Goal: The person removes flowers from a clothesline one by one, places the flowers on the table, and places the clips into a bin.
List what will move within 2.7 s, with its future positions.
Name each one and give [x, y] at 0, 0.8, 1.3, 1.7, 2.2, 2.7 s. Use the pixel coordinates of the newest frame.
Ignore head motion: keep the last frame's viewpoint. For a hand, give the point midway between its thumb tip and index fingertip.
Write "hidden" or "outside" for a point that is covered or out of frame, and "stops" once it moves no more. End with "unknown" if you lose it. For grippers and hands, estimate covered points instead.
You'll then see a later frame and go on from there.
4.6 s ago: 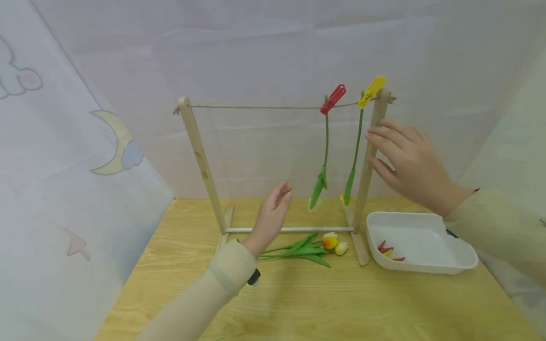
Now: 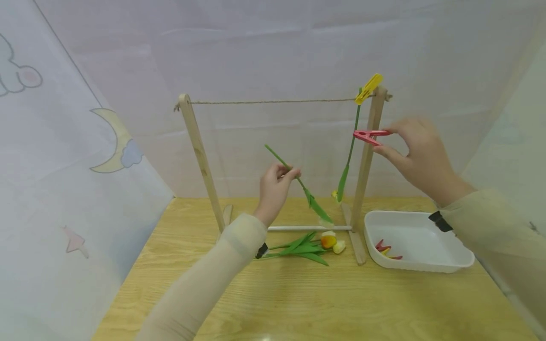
red clothespin: hidden [383, 160] [387, 176] [392, 189] [395, 200] [396, 217]
white tulip: hidden [300, 196] [301, 203] [298, 213] [289, 226] [285, 233]

